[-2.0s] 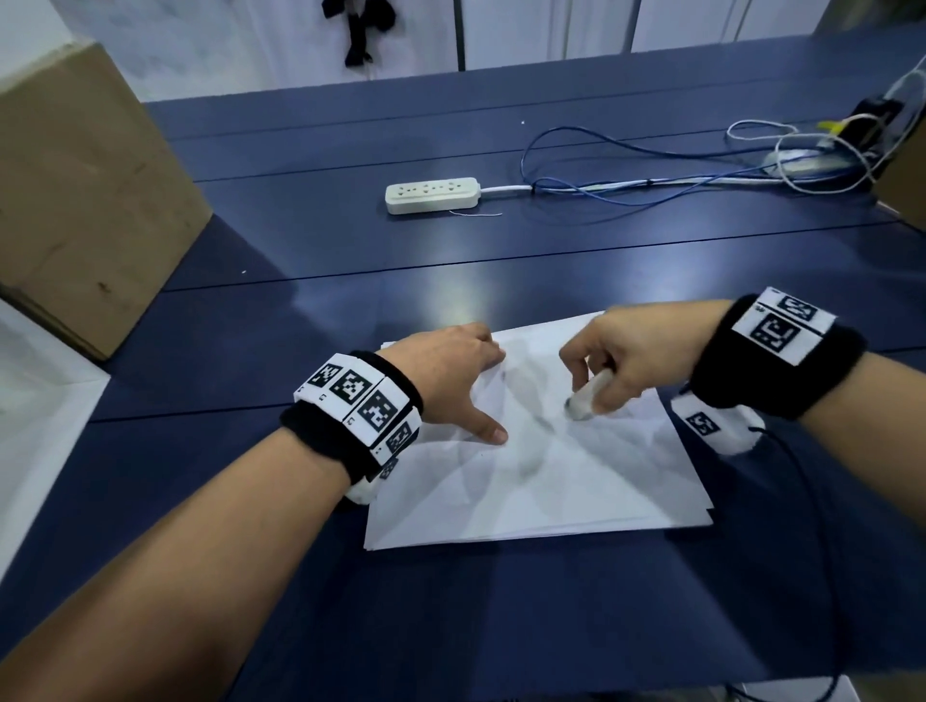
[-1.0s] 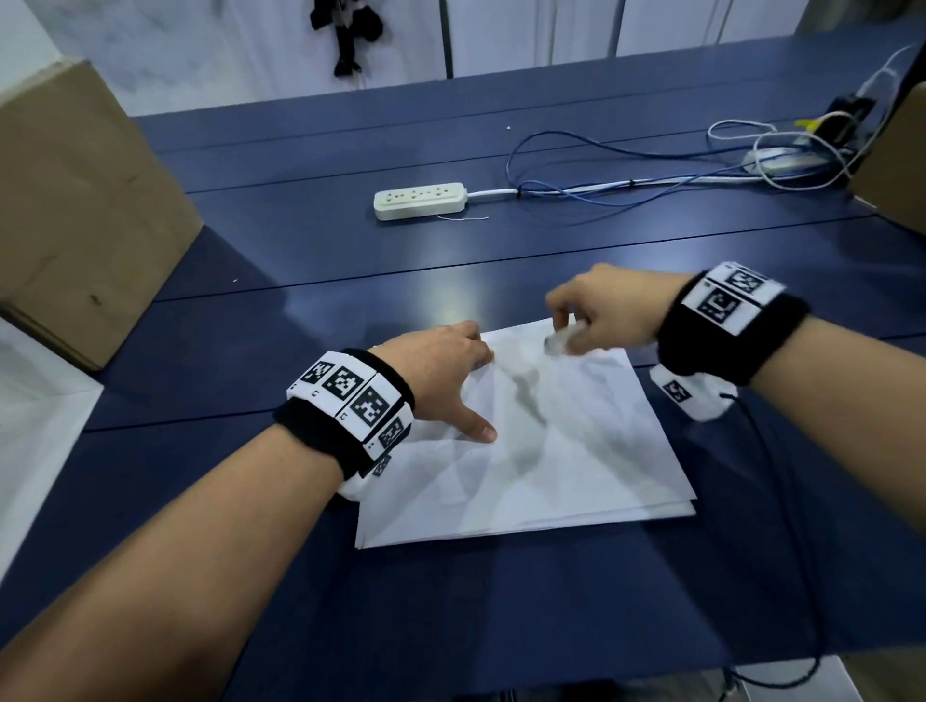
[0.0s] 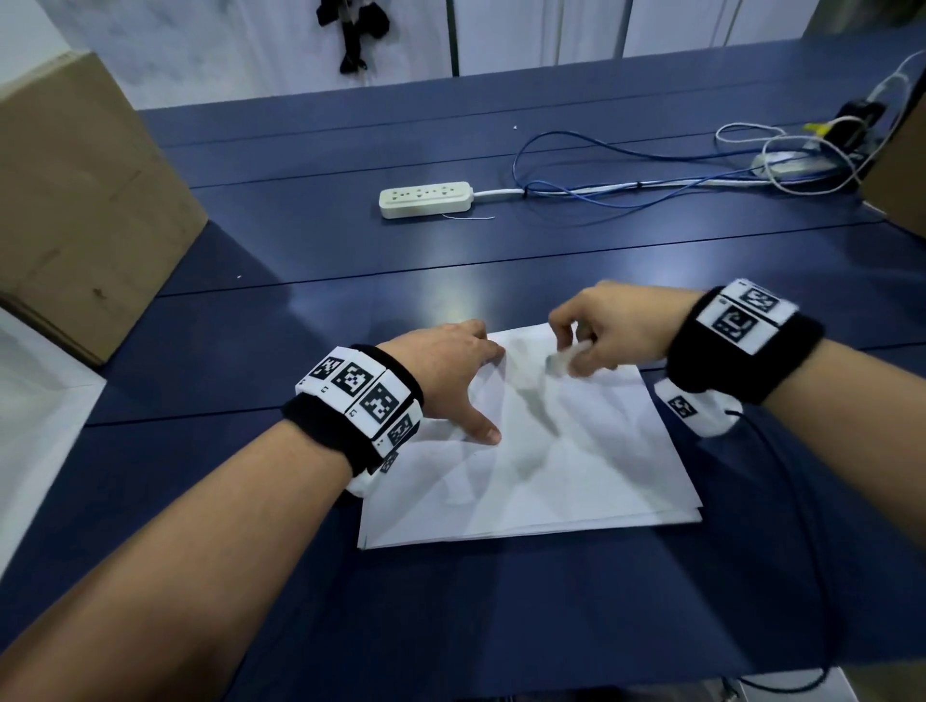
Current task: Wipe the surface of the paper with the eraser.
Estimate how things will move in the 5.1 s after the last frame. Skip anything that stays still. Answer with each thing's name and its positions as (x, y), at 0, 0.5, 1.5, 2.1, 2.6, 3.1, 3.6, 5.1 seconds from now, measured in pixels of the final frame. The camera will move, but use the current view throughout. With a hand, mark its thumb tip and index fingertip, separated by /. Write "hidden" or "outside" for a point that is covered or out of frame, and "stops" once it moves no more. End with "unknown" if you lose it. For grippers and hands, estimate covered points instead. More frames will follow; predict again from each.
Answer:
white eraser: (567, 358) (586, 400) (582, 369) (570, 334) (577, 360) (601, 396) (604, 403) (580, 349)
left hand: (499, 437)/(497, 363) (510, 426)/(512, 346) (509, 431)/(513, 351) (510, 430)/(514, 349) (511, 430)/(515, 350) (511, 430)/(519, 347) stops
right hand: (571, 372)/(575, 356) (590, 417)/(593, 398) (584, 381)/(586, 364) (576, 349)/(580, 333) (585, 373)/(586, 356) (603, 412)/(607, 388) (608, 419)/(610, 400) (587, 362)/(588, 346)

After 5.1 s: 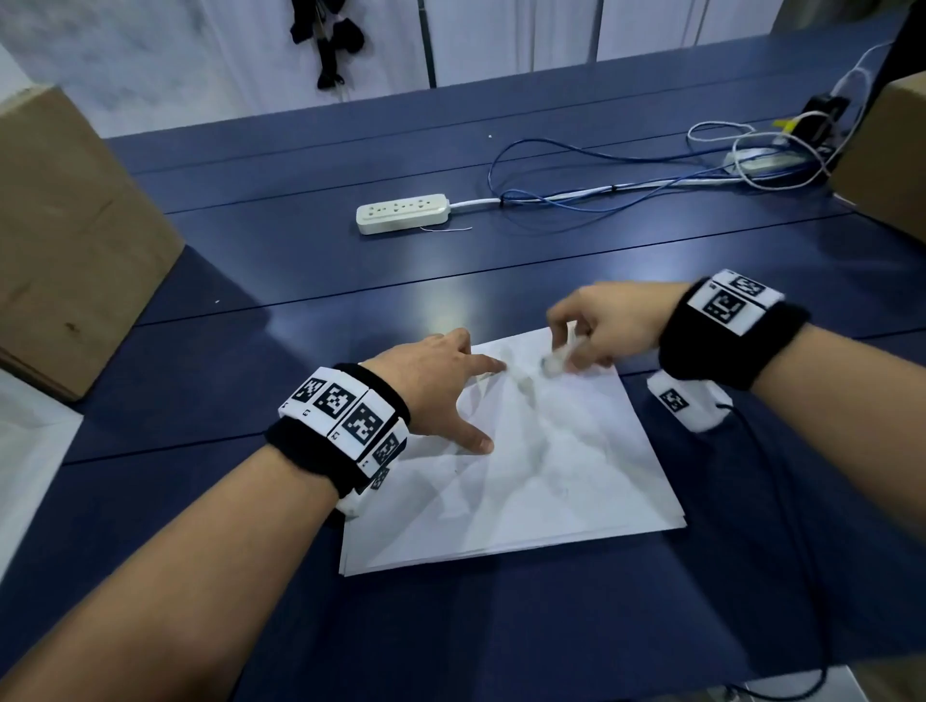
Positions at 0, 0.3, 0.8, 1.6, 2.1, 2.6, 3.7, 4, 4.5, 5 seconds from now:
white eraser: (560, 358) (589, 410) (591, 404) (591, 383) (581, 348) (575, 359) (606, 398) (582, 351) (601, 392) (599, 386)
left hand: (492, 447)/(504, 359) (492, 445)/(503, 359) (492, 445)/(503, 359) (493, 447)/(503, 359) (519, 438)/(522, 365) (512, 450)/(545, 375) stops
right hand: (567, 370)/(567, 354) (593, 428)/(593, 406) (595, 421)/(596, 402) (595, 396)/(600, 380) (584, 358)/(583, 347) (587, 364)/(583, 358) (613, 419)/(613, 402) (580, 366)/(588, 354) (602, 406)/(601, 392) (602, 404)/(598, 387)

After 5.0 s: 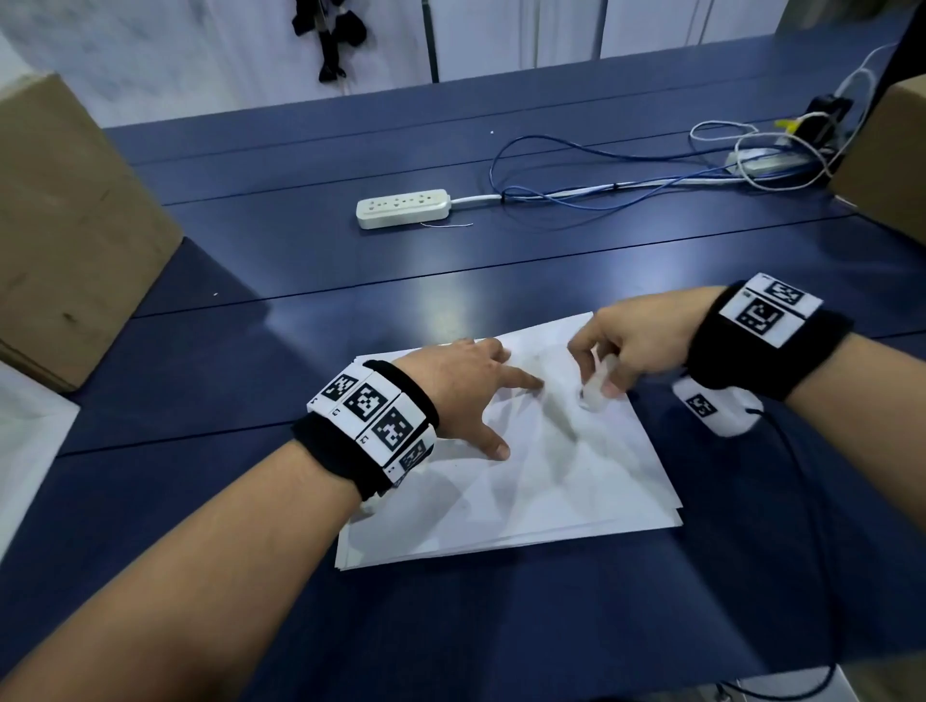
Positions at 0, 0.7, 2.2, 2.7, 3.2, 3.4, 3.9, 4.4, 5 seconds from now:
white eraser: (598, 384) (593, 378) (584, 382) (543, 456) (553, 510) (532, 422) (537, 423) (543, 461) (552, 487)
left hand: (513, 449)/(547, 373) (512, 447)/(546, 371) (502, 449)/(520, 372) (472, 514)/(482, 439) (468, 523)/(469, 463) (471, 523)/(472, 460) stops
right hand: (600, 401)/(596, 385) (600, 387)/(596, 375) (571, 395)/(583, 382) (546, 467)/(531, 450) (554, 521)/(545, 497) (533, 432)/(528, 412) (536, 434)/(535, 414) (548, 476)/(540, 457) (554, 493)/(546, 475)

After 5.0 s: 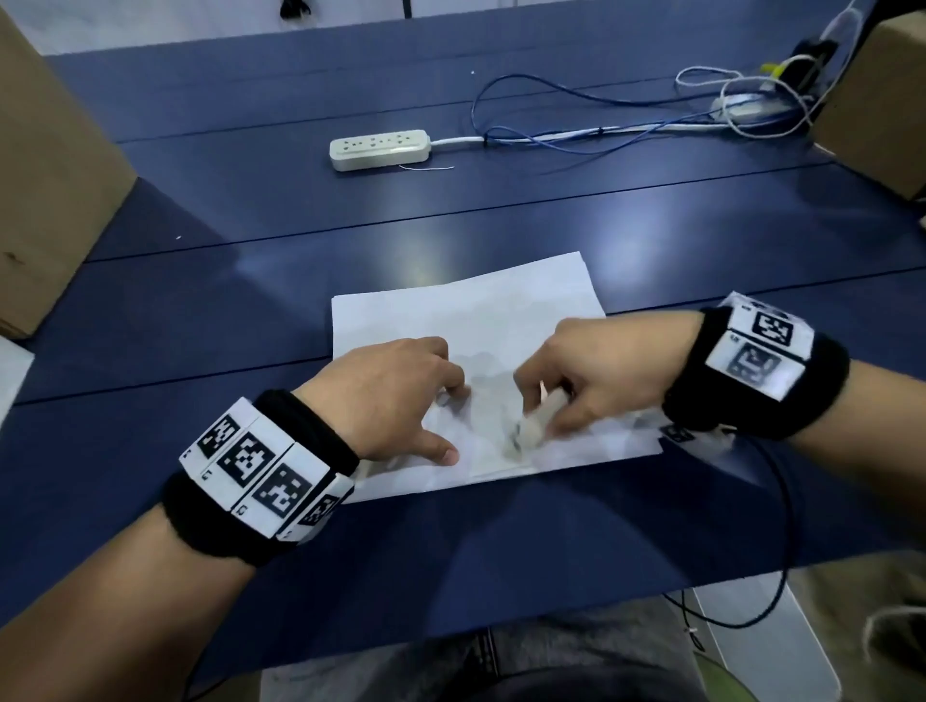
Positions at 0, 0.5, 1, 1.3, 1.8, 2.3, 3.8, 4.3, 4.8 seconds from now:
white eraser: (540, 420) (529, 372) (533, 353) (537, 404) (535, 361) (537, 350) (566, 427) (564, 413) (547, 360)
left hand: (464, 454)/(456, 404) (461, 457)/(451, 406) (457, 463)/(457, 404) (456, 459)/(457, 399) (456, 458)/(457, 395) (458, 458)/(478, 388) stops
right hand: (541, 425)/(534, 408) (529, 382)/(527, 364) (531, 363)/(530, 346) (543, 409)/(532, 394) (533, 372)/(531, 355) (534, 359)/(534, 342) (564, 445)/(567, 424) (560, 420)/(556, 402) (545, 369)/(542, 354)

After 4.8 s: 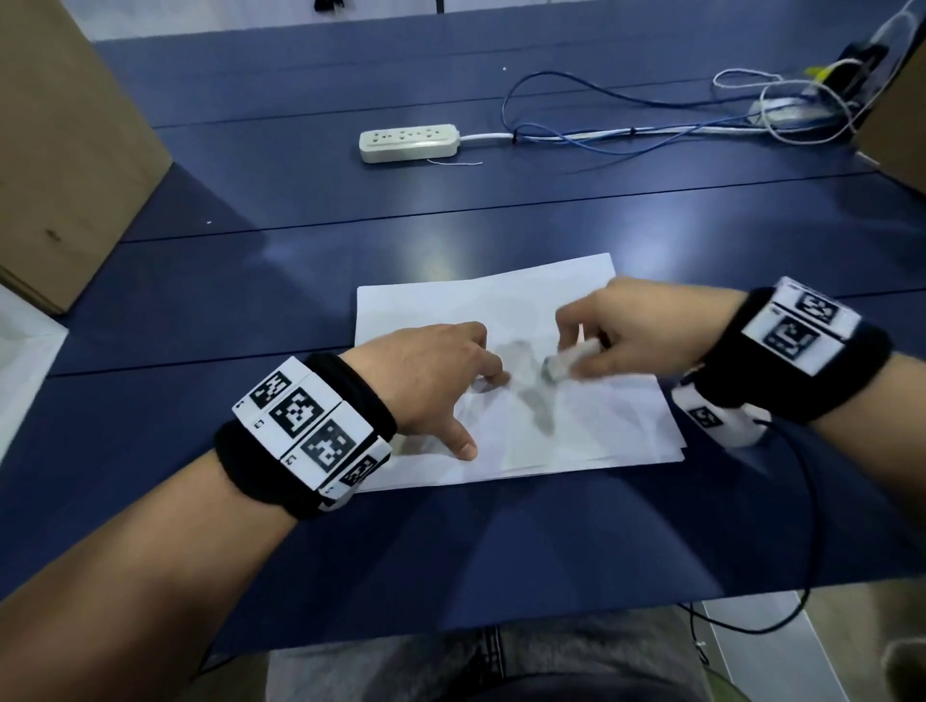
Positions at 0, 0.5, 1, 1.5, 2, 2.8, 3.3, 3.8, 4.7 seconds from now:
white eraser: (570, 360) (574, 331) (576, 358) (578, 416) (590, 424) (590, 422) (595, 429) (594, 417) (594, 421)
left hand: (476, 455)/(493, 385) (500, 437)/(491, 387) (508, 441)/(495, 389) (506, 441)/(493, 386) (508, 439)/(515, 377) (510, 438)/(515, 375) (511, 437)/(514, 376) (511, 440)/(532, 372) (510, 440)/(529, 371)
right hand: (567, 369)/(564, 353) (567, 341)/(574, 328) (579, 374)/(571, 356) (581, 425)/(574, 405) (595, 440)/(587, 422) (594, 429)/(588, 409) (601, 446)/(596, 424) (599, 424)/(589, 406) (594, 429)/(583, 408)

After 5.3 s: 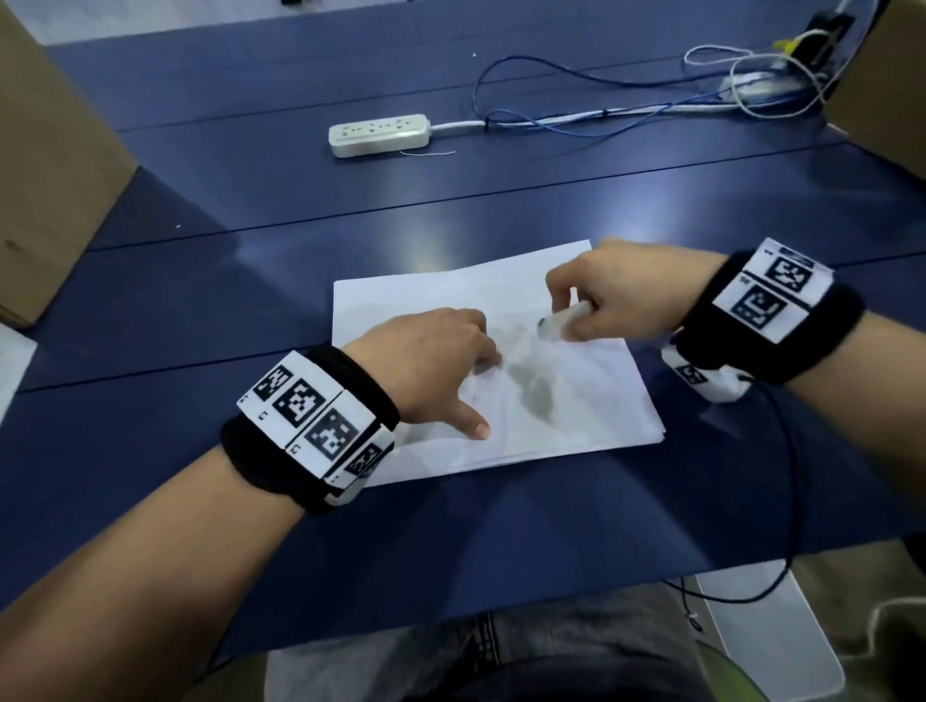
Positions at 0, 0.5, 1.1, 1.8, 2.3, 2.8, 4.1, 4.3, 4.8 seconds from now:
white eraser: (563, 321) (569, 328) (584, 411) (576, 324) (581, 358) (598, 412) (604, 413) (585, 329) (588, 324)
left hand: (492, 430)/(492, 370) (492, 431)/(489, 370) (489, 432)/(482, 373) (493, 432)/(488, 370) (491, 430)/(487, 370) (520, 426)/(506, 371) (516, 427)/(498, 373) (518, 427)/(508, 370) (519, 427)/(511, 367)
right hand: (558, 329)/(562, 318) (565, 343)/(569, 327) (585, 429)/(586, 406) (574, 335)/(579, 324) (583, 373)/(585, 359) (602, 419)/(593, 399) (604, 426)/(604, 403) (583, 343)/(590, 327) (587, 336)/(590, 322)

